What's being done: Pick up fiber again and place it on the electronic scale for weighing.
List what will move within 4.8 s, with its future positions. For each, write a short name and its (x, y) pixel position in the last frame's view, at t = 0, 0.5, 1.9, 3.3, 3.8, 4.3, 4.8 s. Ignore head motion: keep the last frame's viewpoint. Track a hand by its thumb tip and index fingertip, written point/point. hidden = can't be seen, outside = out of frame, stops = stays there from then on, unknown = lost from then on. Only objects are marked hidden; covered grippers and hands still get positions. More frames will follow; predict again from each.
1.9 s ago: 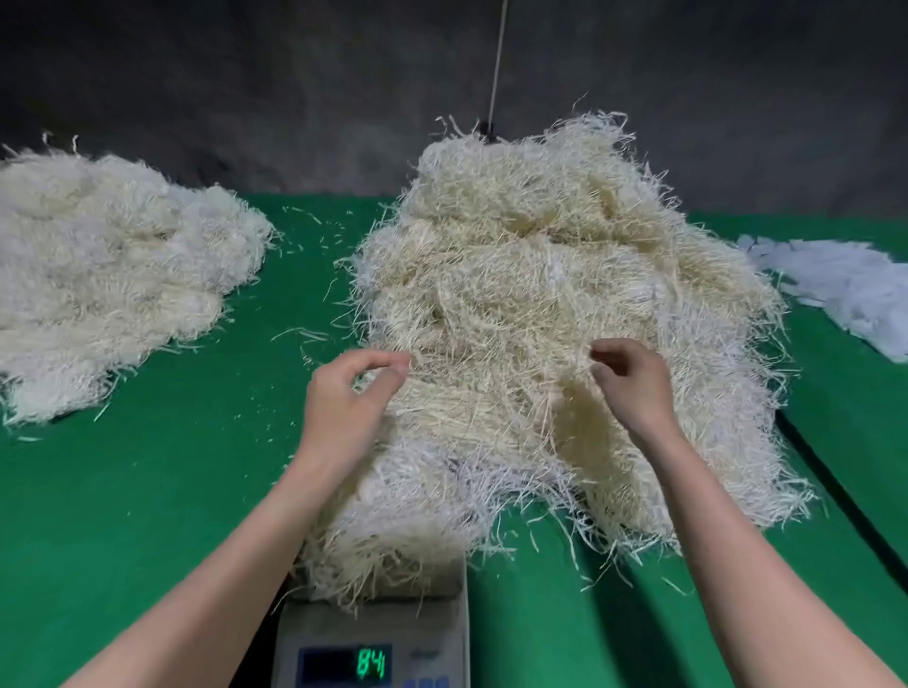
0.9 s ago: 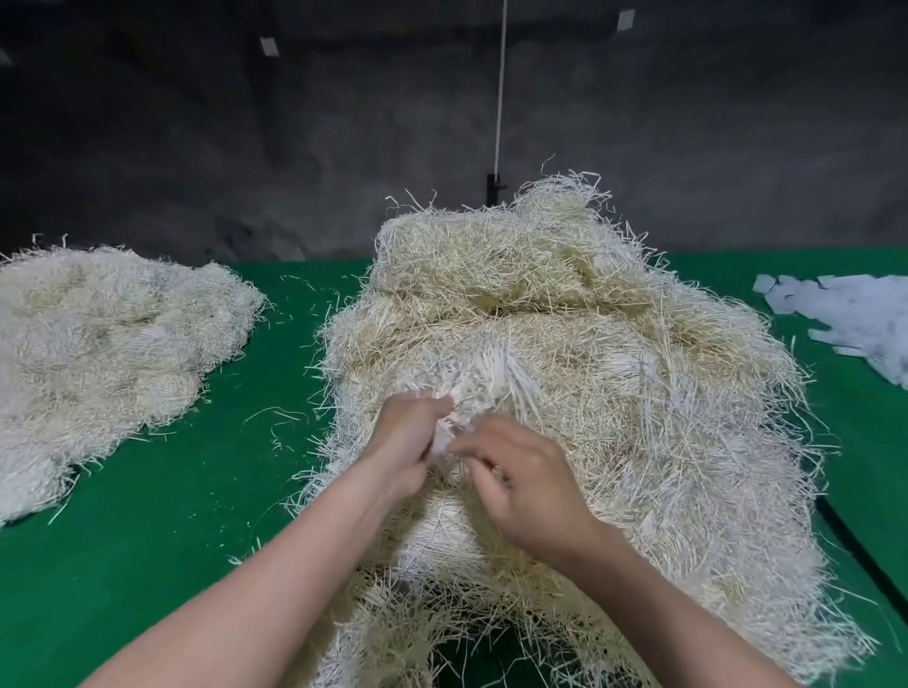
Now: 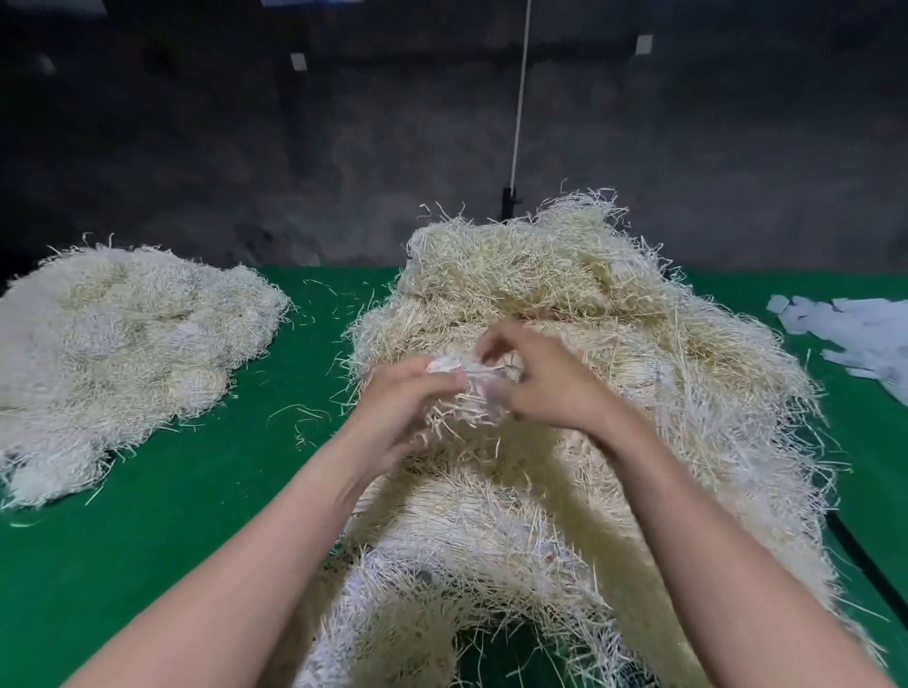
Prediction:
small pale fiber tuft: (465, 390) (434, 395) (423, 427) (315, 559) (312, 584) hidden hidden
left hand: (464, 383)/(461, 381) (428, 320)/(417, 340) (441, 431)/(427, 451) (294, 547)/(290, 536) (266, 578)/(270, 509) (182, 497)/(169, 447) (193, 492)/(185, 463)
right hand: (487, 387)/(474, 357) (558, 441)/(549, 420) (451, 411)/(442, 407) (353, 563)/(347, 550) (350, 592)/(361, 544) (343, 571)/(318, 513) (344, 572)/(320, 516)

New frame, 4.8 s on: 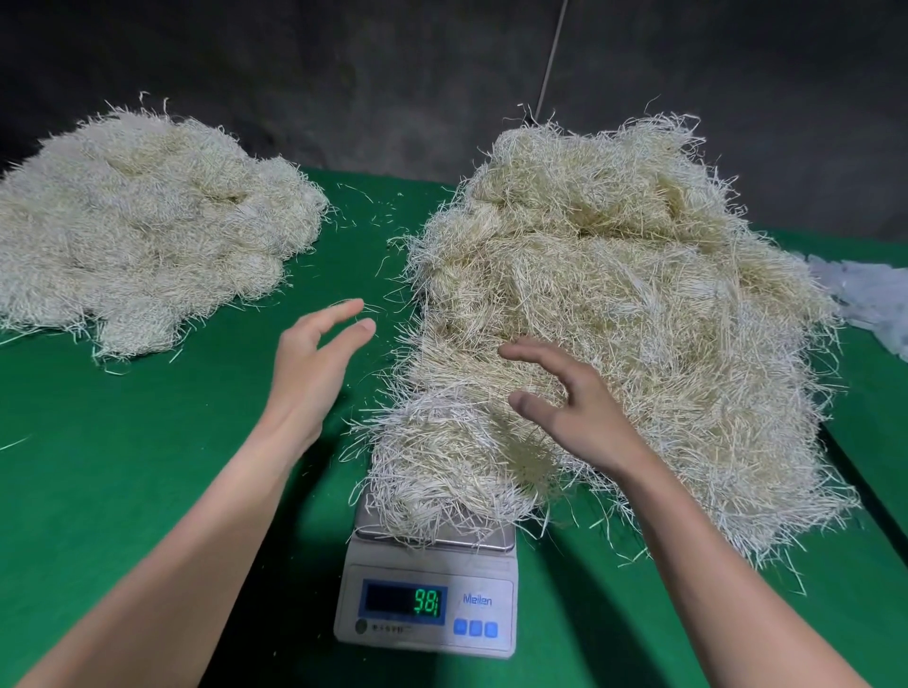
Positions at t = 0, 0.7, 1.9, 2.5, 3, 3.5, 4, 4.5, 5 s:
pale fiber bundle: (445, 465) (423, 478) (455, 371) (473, 383) (459, 384) (489, 386) (496, 383) (473, 383) (495, 395)
left hand: (371, 321)/(369, 295) (398, 403)/(395, 407) (455, 284)/(468, 318) (475, 338)/(475, 362) (460, 326)/(481, 346) (491, 305)/(494, 322) (489, 327)/(482, 346) (468, 335)/(482, 350) (507, 322)/(503, 322)
right hand: (503, 391)/(497, 342) (462, 492)/(437, 444) (456, 321)/(451, 313) (497, 325)/(488, 330) (479, 338)/(470, 386) (526, 297)/(494, 320) (532, 318)/(512, 345) (503, 361)/(500, 383) (514, 285)/(487, 303)

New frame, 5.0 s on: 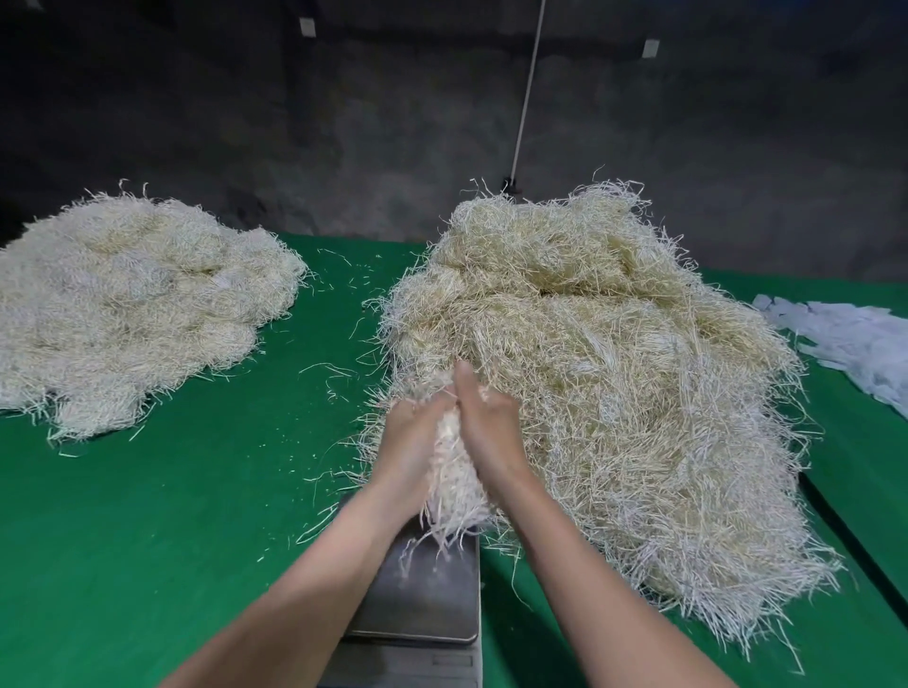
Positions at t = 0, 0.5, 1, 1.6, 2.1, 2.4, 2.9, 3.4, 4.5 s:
pale fiber bundle: (453, 465) (453, 444) (428, 445) (465, 420) (422, 407) (424, 405) (444, 457) (452, 434) (391, 449)
left hand: (453, 393)/(453, 391) (421, 374)/(449, 404) (413, 377)/(439, 401) (439, 355)/(449, 380) (408, 382)/(414, 396) (411, 387)/(421, 399) (458, 347)/(448, 370) (432, 385)/(451, 407) (381, 406)/(389, 440)
right hand: (449, 361)/(430, 377) (478, 378)/(462, 407) (447, 402)/(438, 434) (501, 346)/(482, 365) (447, 407)/(430, 432) (446, 410)/(428, 429) (450, 367)/(447, 376) (469, 377)/(451, 413) (389, 422)/(400, 416)

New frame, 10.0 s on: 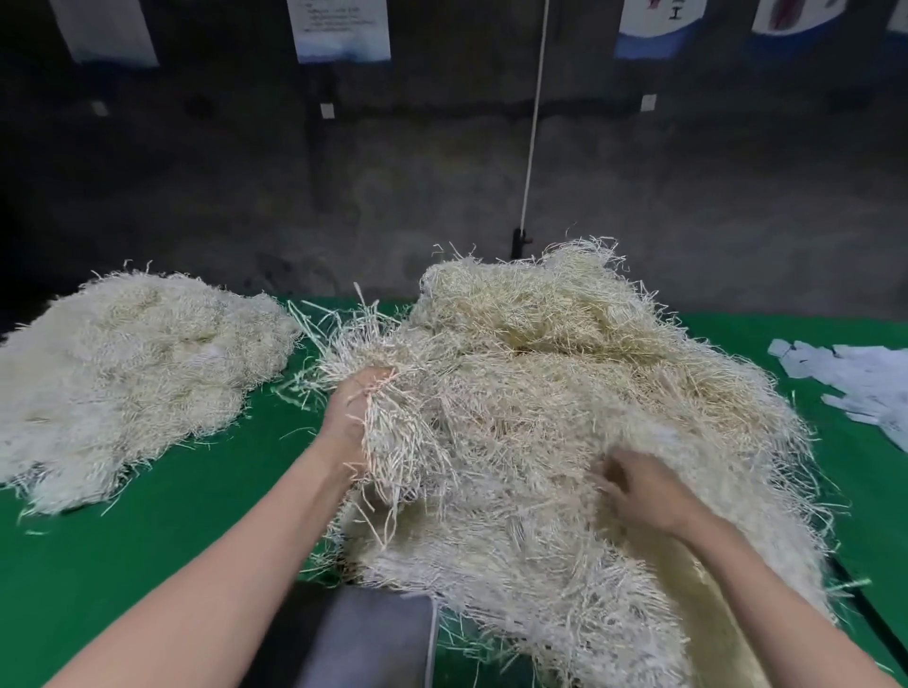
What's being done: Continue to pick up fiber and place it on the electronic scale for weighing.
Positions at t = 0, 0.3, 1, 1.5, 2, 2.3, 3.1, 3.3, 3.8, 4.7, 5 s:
pale fiber bundle: hidden (363, 399) (375, 533) (364, 596) (370, 645) (365, 660) (354, 656) stops
right hand: (605, 486)/(596, 481) (457, 396)/(443, 383) (417, 516)/(486, 496) (327, 583)/(392, 535) (388, 633)/(405, 617) (389, 643)/(411, 589) (383, 623)/(383, 573) (382, 621)/(382, 576) (383, 620)/(383, 577) (564, 480)/(556, 472) (579, 372)/(567, 361)

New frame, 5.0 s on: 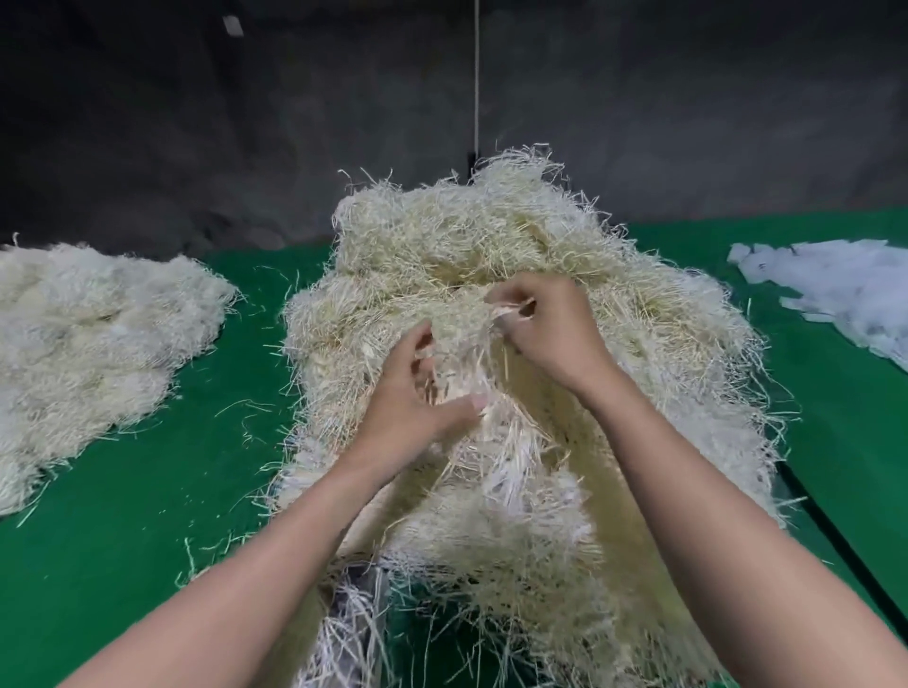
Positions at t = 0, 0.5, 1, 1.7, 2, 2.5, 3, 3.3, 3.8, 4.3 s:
small pale fiber tuft: (475, 348) (473, 334) (367, 284) (436, 368) (321, 327) (410, 372) (297, 409) (317, 394) (188, 482) (227, 601)
left hand: (487, 399)/(434, 312) (529, 365)/(474, 294) (394, 278)/(418, 282) (439, 330)/(436, 344) (346, 292)/(333, 309) (408, 391)/(408, 403) (269, 410)/(286, 405) (252, 383)/(290, 382) (118, 433)/(95, 406) (203, 577)/(198, 567)
right hand: (500, 311)/(483, 300) (461, 295)/(447, 284) (478, 450)/(482, 452) (475, 419)/(474, 408) (559, 433)/(549, 411) (416, 451)/(419, 455) (572, 453)/(559, 438) (338, 487)/(357, 288) (238, 447)/(253, 415) (279, 580)/(258, 578)

